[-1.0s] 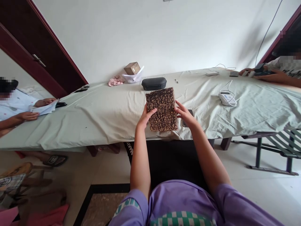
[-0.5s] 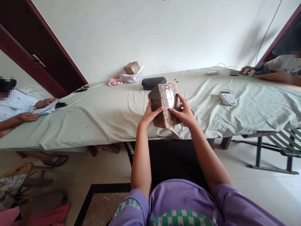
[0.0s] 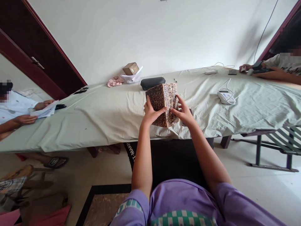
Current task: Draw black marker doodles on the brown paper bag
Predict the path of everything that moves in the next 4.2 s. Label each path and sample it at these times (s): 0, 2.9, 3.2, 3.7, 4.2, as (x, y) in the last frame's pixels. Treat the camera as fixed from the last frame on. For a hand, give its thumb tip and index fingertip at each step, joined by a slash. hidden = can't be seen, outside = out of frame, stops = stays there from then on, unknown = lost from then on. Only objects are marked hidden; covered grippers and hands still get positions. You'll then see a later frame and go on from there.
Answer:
brown doodled cardboard box: (163, 105) (161, 101) (163, 99) (158, 100) (161, 108)
left hand: (168, 108)/(147, 96) (151, 112)/(151, 103) (154, 110)/(147, 94) (144, 106)/(143, 97) (158, 102)/(143, 97)
right hand: (169, 109)/(176, 94) (174, 107)/(179, 89) (171, 120)/(179, 91) (169, 122)/(179, 89) (156, 115)/(175, 95)

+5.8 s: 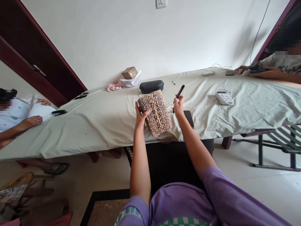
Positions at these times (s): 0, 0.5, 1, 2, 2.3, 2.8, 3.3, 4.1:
black marker pen: (180, 92) (179, 102) (179, 104) (181, 102) (179, 103) (191, 103) (180, 99) (174, 102)
left hand: (150, 109)/(136, 101) (150, 112)/(145, 103) (154, 118)/(152, 108) (156, 118)/(150, 106) (156, 118)/(151, 105) (152, 116)/(149, 105) stops
right hand: (176, 98)/(176, 96) (172, 97)/(174, 98) (167, 94)/(168, 97) (172, 92)/(174, 96) (171, 93)/(173, 96) (184, 98)/(183, 101) (175, 99)/(176, 103) (171, 106)/(173, 106)

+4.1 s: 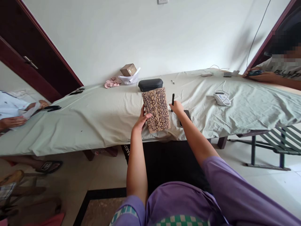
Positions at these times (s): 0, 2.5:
brown doodled cardboard box: (156, 110) (163, 96)
right hand: (170, 105)/(171, 105) (180, 119)/(177, 89)

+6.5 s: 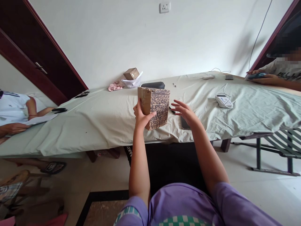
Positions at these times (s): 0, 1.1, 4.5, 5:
brown doodled cardboard box: (154, 108) (154, 109) (169, 105) (169, 105)
black smartphone: (186, 122) (186, 122) (156, 116) (159, 114)
right hand: (175, 107)/(173, 100) (174, 108)/(171, 101) (162, 108)/(149, 111) (165, 106)/(152, 108)

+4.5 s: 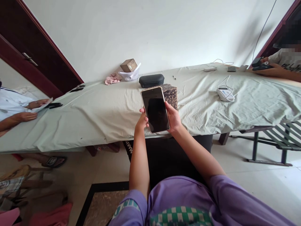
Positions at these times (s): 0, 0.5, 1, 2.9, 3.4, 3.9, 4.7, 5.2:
brown doodled cardboard box: (169, 99) (169, 99) (157, 105) (156, 97) (169, 86) (171, 115) (163, 114) (148, 107)
black smartphone: (156, 110) (159, 108) (186, 110) (189, 114) stops
right hand: (162, 102)/(148, 104) (165, 99)/(150, 102) (190, 103)/(187, 106) (160, 120)/(162, 94) (164, 111)/(191, 81) (184, 110)/(173, 104) unknown

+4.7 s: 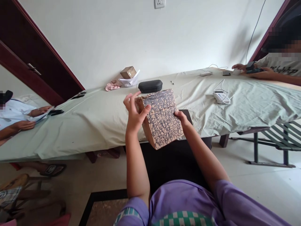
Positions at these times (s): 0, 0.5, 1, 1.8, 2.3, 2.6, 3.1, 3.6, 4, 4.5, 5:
brown doodled cardboard box: (160, 118) (147, 112) (148, 112) (149, 115) (145, 119) (148, 118) (148, 118) (149, 117) (147, 118) (148, 117) (151, 114)
black marker pen: hidden (168, 106) (168, 101) (177, 95) (171, 111) (169, 114) (169, 113) (177, 109) (178, 107) (175, 106) (180, 106)
left hand: (151, 107)/(142, 98) (146, 110)/(128, 99) (147, 111)/(131, 99) (152, 108)/(132, 94) (156, 107)/(132, 96) (158, 105)/(138, 97) (157, 105)/(142, 97) (161, 109)/(142, 96) (157, 110)/(139, 97) (156, 111)/(140, 97) (156, 112)/(140, 98)

